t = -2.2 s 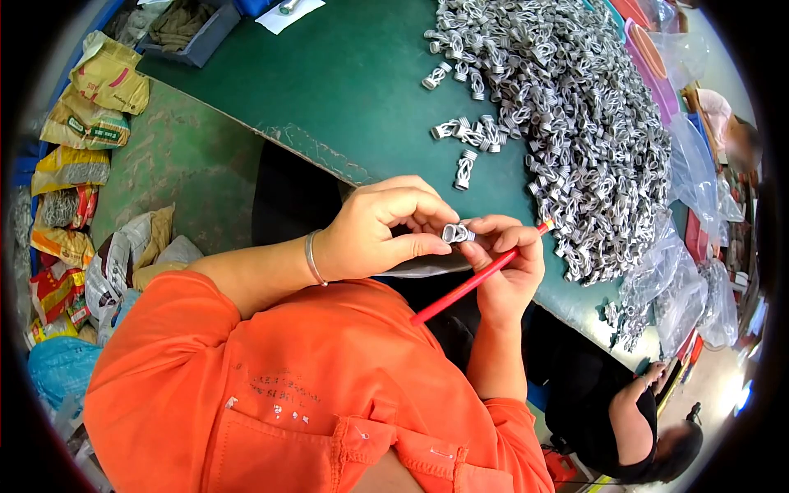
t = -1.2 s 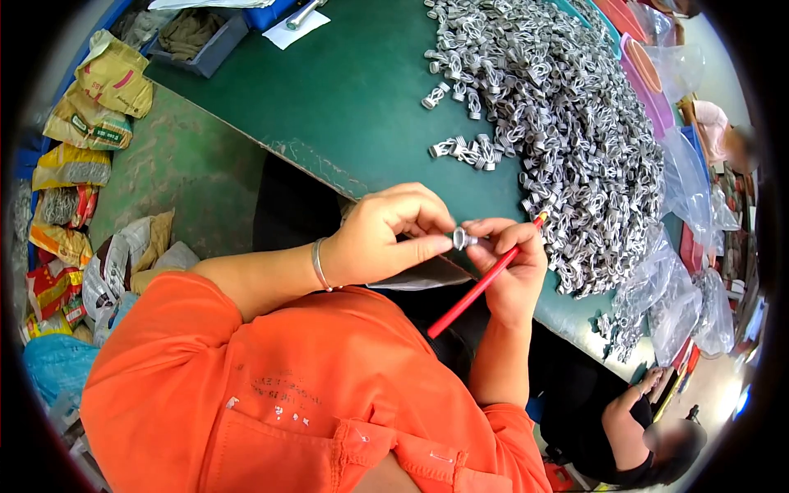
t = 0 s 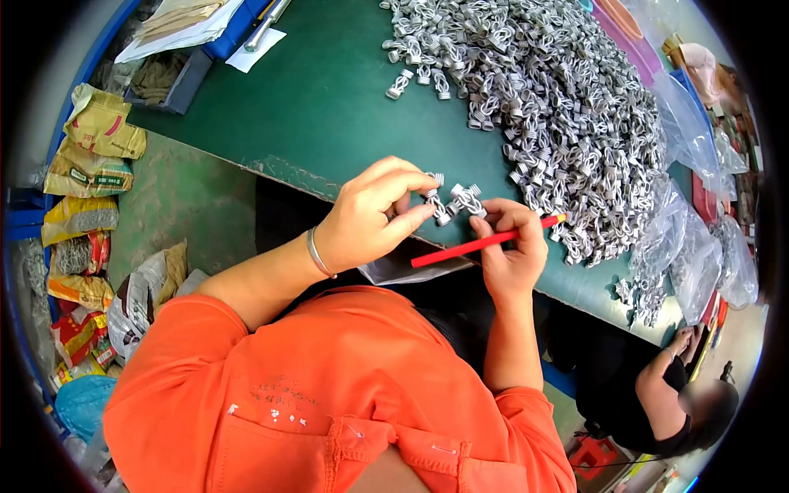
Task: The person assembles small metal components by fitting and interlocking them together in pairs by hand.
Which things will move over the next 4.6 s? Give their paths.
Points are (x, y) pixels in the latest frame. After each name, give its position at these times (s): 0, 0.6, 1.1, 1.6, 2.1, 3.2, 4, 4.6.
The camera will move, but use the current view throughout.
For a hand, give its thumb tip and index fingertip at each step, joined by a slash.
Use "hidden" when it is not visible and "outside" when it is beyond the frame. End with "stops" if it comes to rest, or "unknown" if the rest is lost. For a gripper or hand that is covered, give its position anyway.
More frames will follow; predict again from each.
red pencil-like tool: (487, 242) (486, 282) (471, 234) (497, 273) (467, 264) (456, 211) (464, 279) (469, 33)
small openwork metal part: (472, 203) (453, 241) hidden hidden hidden hidden hidden hidden
small openwork metal part: hidden (463, 201) (465, 197) (462, 231) hidden hidden hidden hidden
small openwork metal part: (433, 180) (433, 180) (433, 180) (433, 180) (433, 180) (423, 179) (419, 245) hidden
left hand: (424, 211)/(433, 188) (434, 244)/(442, 220) (408, 251)/(413, 243) (427, 241)/(437, 211) (412, 253)/(412, 245) (402, 200)/(409, 185) (388, 243)/(409, 251) outside
right hand: (474, 219)/(499, 226) (468, 256)/(500, 263) (457, 220)/(472, 212) (493, 224)/(508, 230) (449, 233)/(469, 243) (447, 187)/(465, 183) (431, 258)/(459, 264) (454, 20)/outside

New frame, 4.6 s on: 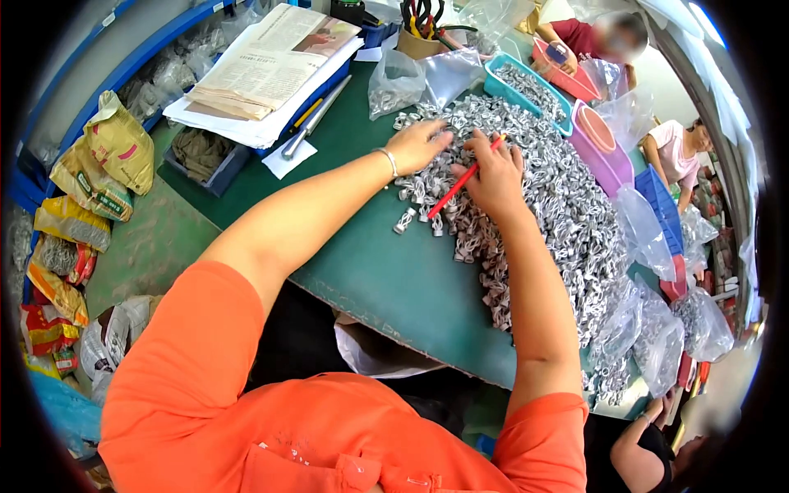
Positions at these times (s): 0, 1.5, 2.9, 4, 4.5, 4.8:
red pencil-like tool: (465, 179) (463, 359) (453, 402) (481, 372) (462, 403) (453, 398)
small openwork metal part: hidden hidden (474, 341) (486, 347) (443, 368) (442, 372)
left hand: (450, 138)/(446, 127) (423, 341)/(465, 313) (424, 370)/(431, 359) (412, 370)/(425, 357) (424, 372)/(432, 356) (424, 377)/(434, 363)
right hand: (455, 167)/(471, 145) (452, 342)/(462, 334) (452, 377)/(465, 377) (481, 349)/(491, 355) (459, 370)/(471, 370) (447, 377)/(467, 381)

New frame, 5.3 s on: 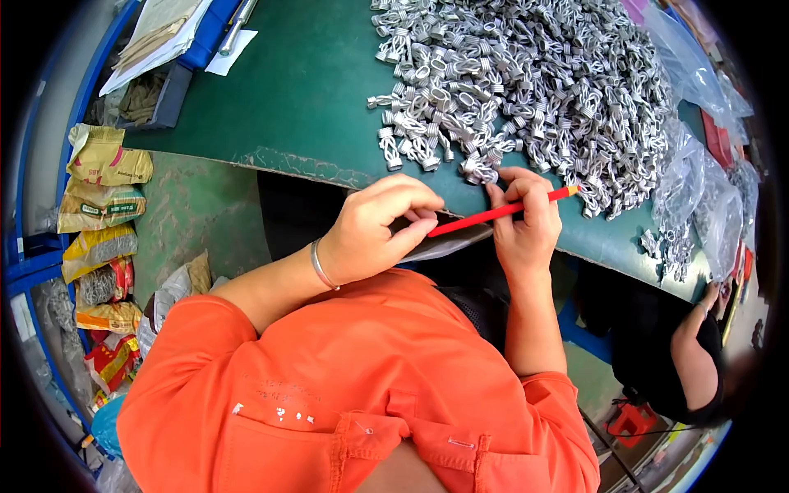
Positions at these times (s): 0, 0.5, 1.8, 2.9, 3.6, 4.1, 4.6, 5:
red pencil-like tool: (502, 212) (495, 232) (514, 213) (503, 210) (493, 242) (502, 196) (512, 205) (531, 237)
small openwork metal part: hidden hidden hidden (477, 167) (462, 200) (360, 57) hidden hidden
left hand: (429, 224)/(437, 204) (436, 208)/(446, 167) (433, 216)/(438, 194) (427, 238)/(437, 227) (437, 204)/(445, 196) (327, 59)/(339, 52) outside (442, 152)/(459, 108)
right hand: (492, 189)/(512, 192) (477, 202)/(501, 208) (491, 185)/(516, 191) (495, 183)/(513, 186) (477, 210)/(505, 211) (489, 172)/(511, 167) (511, 172)/(524, 175) (536, 172)/(550, 176)

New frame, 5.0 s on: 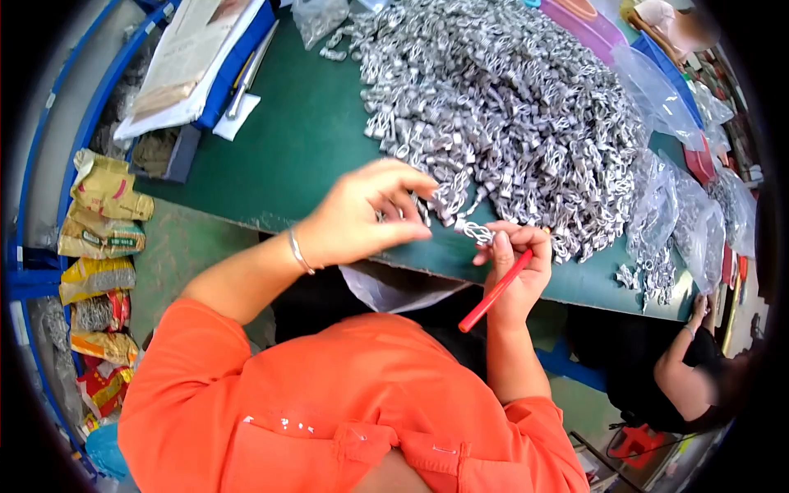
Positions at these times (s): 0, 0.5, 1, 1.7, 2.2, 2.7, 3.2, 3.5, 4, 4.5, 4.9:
red pencil-like tool: (497, 290) (473, 301) (474, 259) (476, 309) (458, 315) (479, 305) (466, 305) (472, 276) (475, 286) (469, 297) (469, 294)
small openwork metal part: (475, 230) (437, 265) hidden hidden hidden hidden hidden hidden hidden hidden hidden
small openwork metal part: hidden hidden hidden (432, 266) (422, 288) hidden hidden hidden hidden hidden hidden
small openwork metal part: hidden hidden hidden hidden (474, 251) (452, 266) (439, 275) hidden hidden hidden hidden
small openwork metal part: hidden hidden hidden hidden hidden hidden hidden hidden (450, 241) (435, 258) (437, 265)
left hand: (417, 225)/(431, 186) (421, 272)/(424, 252) (404, 290)/(412, 278) (415, 277)/(416, 259) (414, 297)/(415, 278) (418, 290)/(426, 261) (415, 285)/(416, 264) (399, 288)/(401, 284) (401, 272)/(408, 251) (415, 263)/(422, 244) (416, 274)/(421, 253)
right hand: (500, 233)/(513, 235) (455, 271)/(479, 263) (464, 236)/(473, 237) (452, 264)/(459, 256) (442, 285)/(457, 290) (474, 263)/(494, 267) (447, 285)/(484, 282) (462, 248)/(481, 253) (462, 257)/(483, 264) (451, 271)/(474, 272) (450, 274)/(482, 274)

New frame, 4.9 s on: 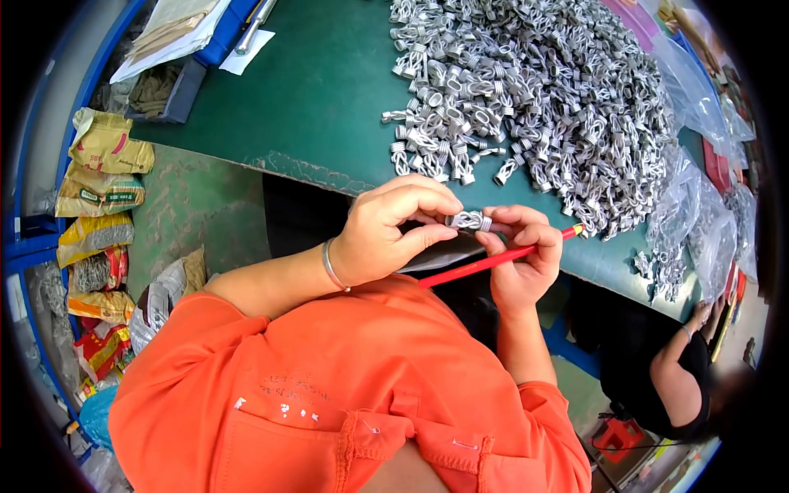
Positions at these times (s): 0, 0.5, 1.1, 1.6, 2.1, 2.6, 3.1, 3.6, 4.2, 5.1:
red pencil-like tool: (501, 258) (498, 248) (493, 266) (492, 273) (506, 213) (524, 278) (520, 264) (508, 283) (490, 281) (515, 203)
small openwork metal part: hidden (469, 221) (459, 228) (464, 240) hidden hidden hidden hidden hidden hidden
small openwork metal part: (507, 170) (507, 170) (507, 170) (507, 170) (508, 174) (477, 227) (487, 231) (474, 255) (451, 249) hidden
left hand: (445, 229)/(454, 206) (438, 239)/(442, 213) (438, 237)/(441, 213) (441, 260)/(446, 242) (431, 252)/(435, 246) (451, 243)/(457, 219) (455, 242)/(460, 223) (444, 269)/(447, 247) (427, 263)/(426, 256) (422, 222)/(425, 204)
right hand: (481, 233)/(516, 237) (482, 223)/(503, 232) (479, 238)/(503, 241) (475, 249)/(505, 253) (499, 185)/(521, 189) (503, 217)/(522, 230) (494, 237)/(529, 228) (485, 257)/(524, 249) (469, 259)/(501, 258) (500, 176)/(519, 183)

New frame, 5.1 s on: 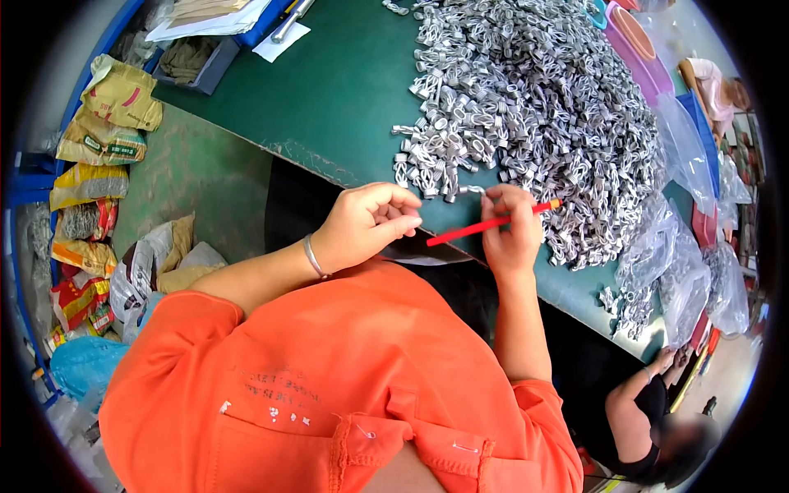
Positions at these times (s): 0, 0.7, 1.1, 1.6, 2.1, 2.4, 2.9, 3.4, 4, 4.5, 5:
red pencil-like tool: (493, 223) (473, 265) (477, 252) (485, 264) (475, 277) (456, 220) (466, 211) (477, 248) (484, 250) (481, 249) (480, 269)
small openwork metal part: hidden (447, 232) (422, 236) hidden hidden hidden hidden hidden hidden hidden hidden
small openwork metal part: hidden (462, 193) (462, 193) (457, 218) (436, 233) hidden hidden hidden hidden hidden hidden
small openwork metal part: hidden hidden hidden hidden hidden hidden hidden (453, 206) (456, 209) (451, 216) (454, 231)
left hand: (411, 226)/(416, 211) (435, 242)/(440, 216) (410, 251)/(416, 240) (428, 227)/(437, 202) (416, 241)/(423, 223) (399, 233)/(406, 224) (418, 214)/(426, 197) (435, 198)/(442, 190) (435, 211)/(440, 194) (434, 218)/(440, 199) (425, 227)/(436, 212)
right hand: (485, 198)/(499, 207) (460, 241)/(485, 240) (462, 227)/(484, 235) (482, 221)/(498, 227) (454, 252)/(484, 252) (446, 201)/(469, 204) (455, 192)/(475, 194) (469, 217)/(491, 217) (475, 218)/(499, 218) (472, 220)/(493, 221) (456, 247)/(496, 249)

